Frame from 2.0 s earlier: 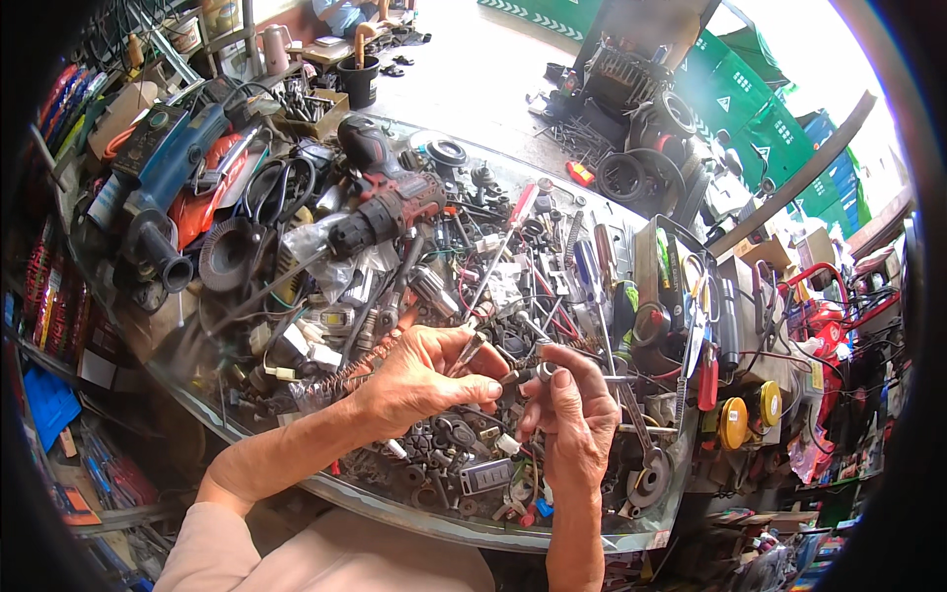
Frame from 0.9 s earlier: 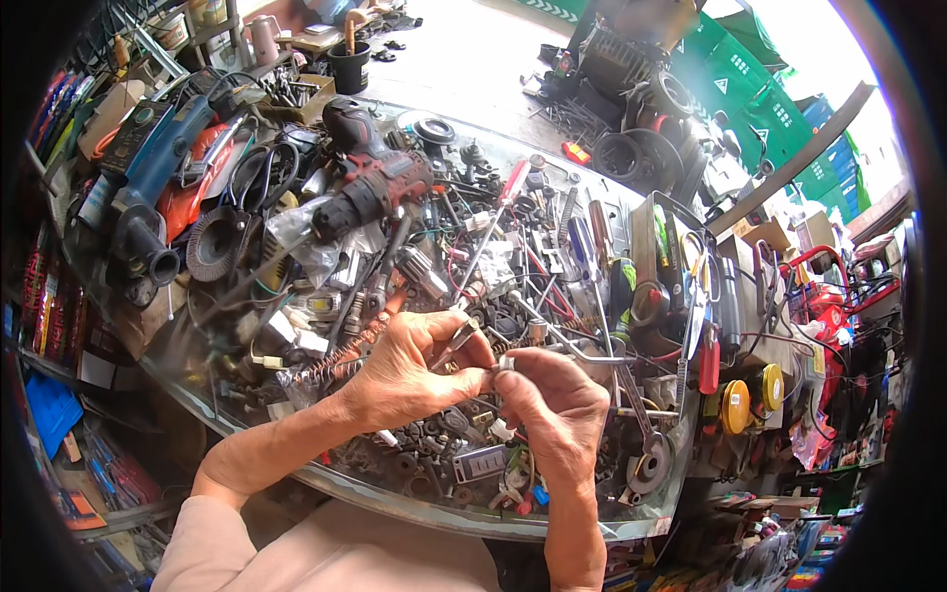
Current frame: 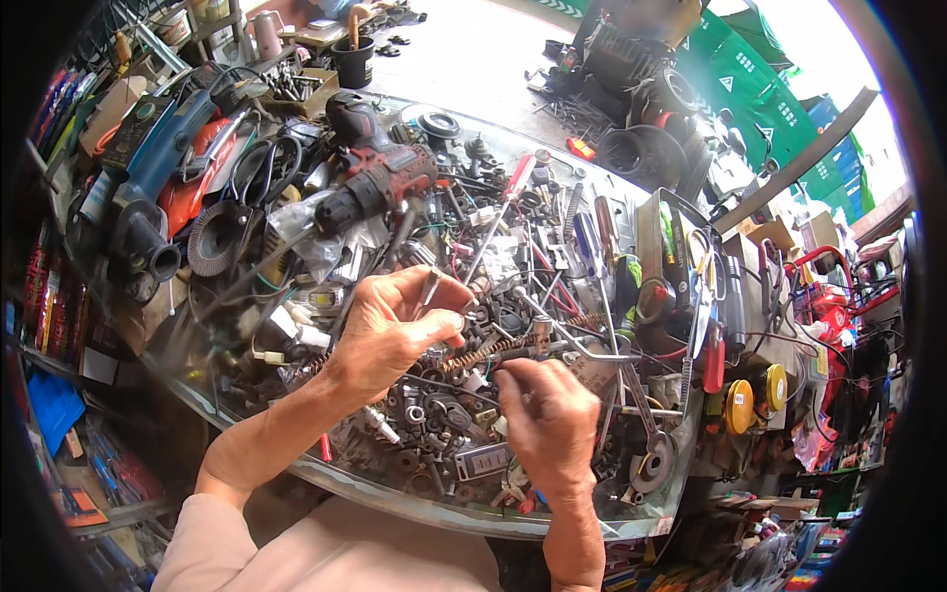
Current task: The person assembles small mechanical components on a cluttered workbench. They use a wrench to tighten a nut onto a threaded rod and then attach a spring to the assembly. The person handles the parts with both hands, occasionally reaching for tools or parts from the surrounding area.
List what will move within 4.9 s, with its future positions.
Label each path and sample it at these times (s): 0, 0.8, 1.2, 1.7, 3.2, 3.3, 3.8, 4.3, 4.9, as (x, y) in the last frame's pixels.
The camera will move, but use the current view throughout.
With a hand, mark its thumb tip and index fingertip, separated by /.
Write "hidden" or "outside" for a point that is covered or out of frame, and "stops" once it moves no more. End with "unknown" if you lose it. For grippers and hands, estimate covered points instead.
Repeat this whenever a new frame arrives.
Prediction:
threaded metal rod: (425, 296) (433, 302) (438, 302) (438, 303) (376, 304) (376, 305) (376, 303) (380, 305) (361, 291)
left hand: (462, 320)/(467, 301) (471, 330)/(476, 310) (466, 330)/(475, 320) (467, 333)/(477, 320) (405, 300)/(411, 287) (404, 302)/(410, 288) (403, 309)/(410, 292) (407, 308)/(412, 295) (394, 297)/(400, 286)
right hand: (502, 382)/(508, 370) (485, 388)/(487, 376) (500, 402)/(500, 395) (508, 416)/(514, 406) (475, 385)/(478, 368) (438, 386)/(436, 349) (415, 402)/(410, 359) (527, 320)/(524, 303) (578, 407)/(585, 387)

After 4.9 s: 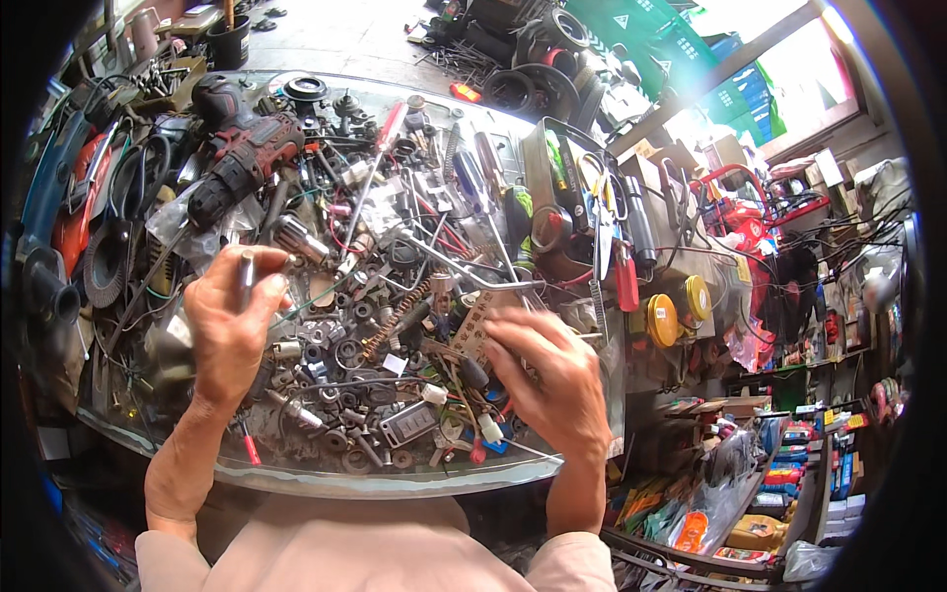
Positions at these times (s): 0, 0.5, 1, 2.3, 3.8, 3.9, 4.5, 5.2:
threaded metal rod: (246, 278) (256, 290) (261, 299) (275, 300) (290, 316) (290, 317) (306, 330) (333, 350)
thick steel hex nut: hidden hidden hidden hidden hidden hidden (419, 332) (426, 308)
left hand: (279, 277)/(282, 263) (286, 285)/(290, 270) (292, 293)/(295, 275) (298, 290)/(301, 277) (335, 324)/(334, 300) (338, 327)/(337, 303) (347, 346)/(361, 321) (366, 353)/(371, 320)
right hand: (491, 351)/(493, 329) (457, 376)/(469, 348) (474, 312)/(478, 282) (465, 334)/(461, 315) (456, 322)/(463, 318) (456, 322)/(463, 318) (424, 344)/(427, 311) (444, 307)/(421, 283)

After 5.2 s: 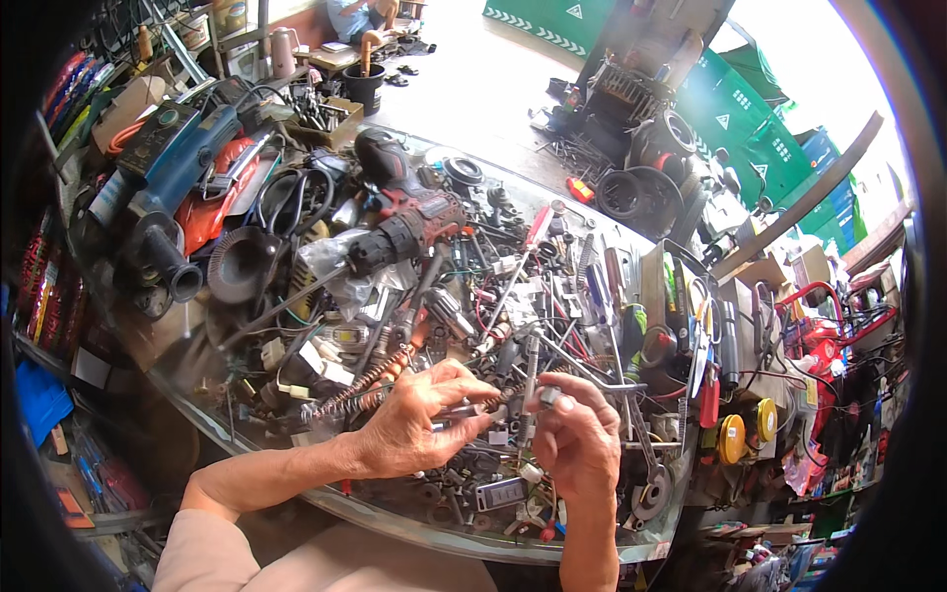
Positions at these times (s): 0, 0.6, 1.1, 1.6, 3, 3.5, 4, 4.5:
threaded metal rod: (456, 414) (462, 406) (467, 429) (477, 435) (469, 413) (484, 421) (474, 423) (476, 426)
thick steel hex nut: (547, 397) (545, 411) (499, 424) (530, 409) (511, 413) (545, 407) (517, 422) (516, 429)
left hand: (485, 424)/(497, 397) (487, 418)/(511, 392) (490, 451)/(492, 338) (489, 452)/(508, 405) (477, 427)/(482, 410) (485, 428)/(490, 419) (484, 440)/(490, 424) (479, 446)/(482, 422)
right hand: (563, 399)/(547, 375) (558, 413)/(539, 392) (494, 435)/(494, 410) (529, 420)/(532, 391) (521, 432)/(520, 400) (544, 414)/(562, 409) (500, 431)/(517, 407) (498, 442)/(511, 414)

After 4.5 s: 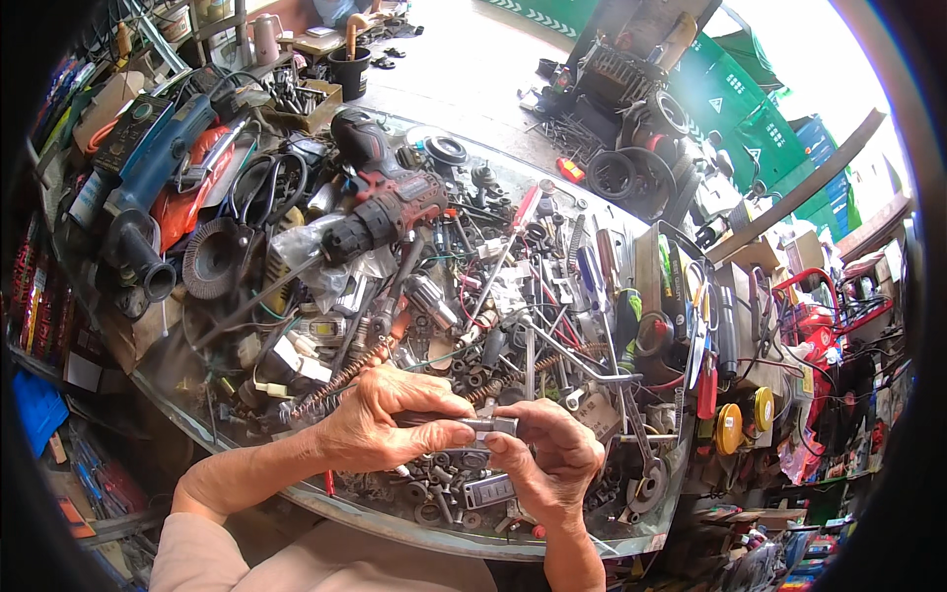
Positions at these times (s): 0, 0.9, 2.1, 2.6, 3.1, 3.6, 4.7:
threaded metal rod: (462, 423) (456, 427) (613, 343) (543, 316) (580, 398) (575, 405) (574, 411)
thick steel hex nut: (505, 426) (511, 430) (675, 388) (640, 394) (626, 406) (621, 414) (620, 418)
left hand: (466, 445)/(468, 419) (466, 446)/(467, 424) (593, 352)/(602, 343) (526, 325)/(519, 320) (556, 409)/(553, 404) (550, 416)/(547, 400) (555, 422)/(549, 410)
right hand: (486, 440)/(499, 410) (526, 420)/(519, 411) (684, 397)/(681, 374) (657, 402)/(641, 377) (626, 423)/(634, 389) (616, 427)/(625, 395) (620, 427)/(619, 404)

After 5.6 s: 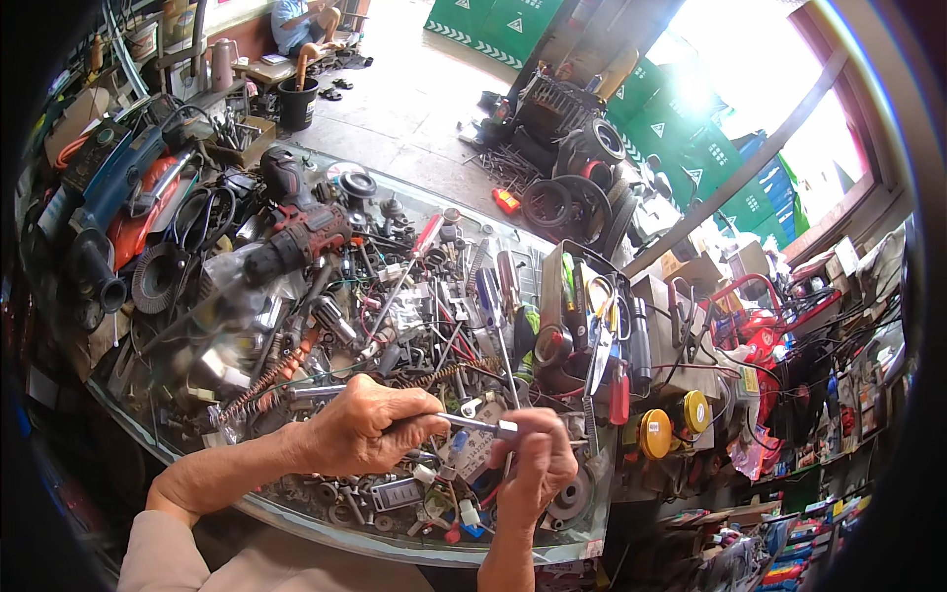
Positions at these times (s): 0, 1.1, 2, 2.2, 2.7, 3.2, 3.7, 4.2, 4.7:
threaded metal rod: (459, 422) (427, 361) (450, 405) (453, 424) (451, 417) (449, 395) (463, 416) (459, 418) (447, 386)
thick steel hex nut: (506, 431) (465, 359) (490, 402) (490, 425) (486, 423) (481, 395) (500, 422) (500, 426) (486, 391)
steel open-end wrench: hidden (527, 406) (542, 463) (525, 470) (510, 485) (494, 487) (575, 528) (510, 519) (601, 451)
left hand: (439, 432)/(436, 421) (408, 371)/(405, 377) (426, 401)/(426, 431) (427, 415)/(427, 445) (429, 419)/(445, 427) (430, 401)/(432, 416) (442, 423)/(440, 425) (440, 419)/(441, 428) (425, 392)/(421, 397)
right hand: (527, 425)/(505, 435) (543, 424)/(552, 431) (552, 485)/(548, 475) (539, 491)/(532, 478) (527, 503)/(512, 496) (510, 501)/(493, 491) (559, 522)/(576, 515) (496, 530)/(509, 523) (590, 469)/(576, 468)

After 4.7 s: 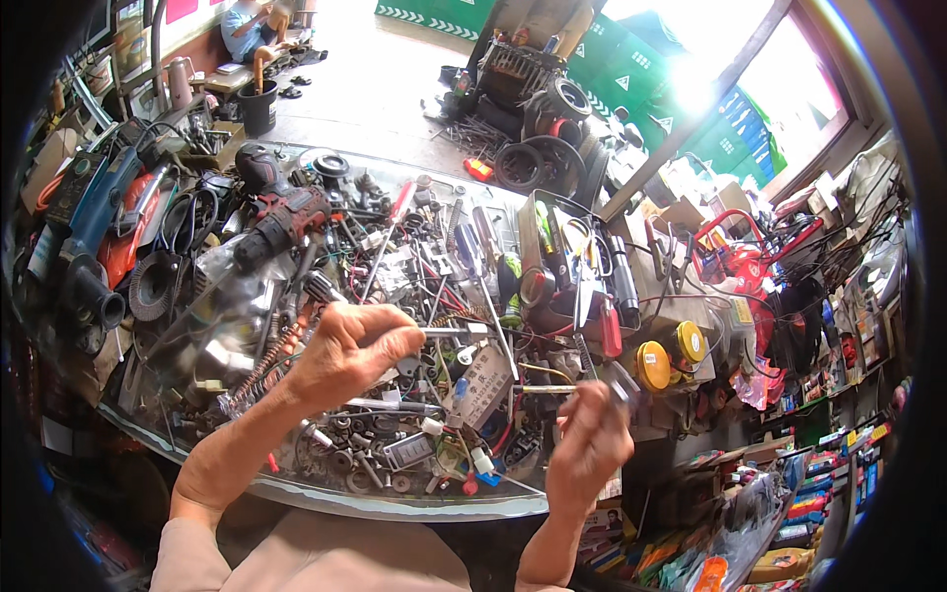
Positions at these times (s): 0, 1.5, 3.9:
threaded metal rod: (441, 332) (479, 453) hidden
thick steel hex nut: (478, 332) (513, 468) hidden
steel open-end wrench: (599, 377) (551, 385) (551, 385)
left hand: (420, 340)/(417, 347) (455, 451)/(461, 446) (461, 331)/(455, 351)
right hand: (592, 397)/(578, 399) (497, 468)/(508, 465) outside

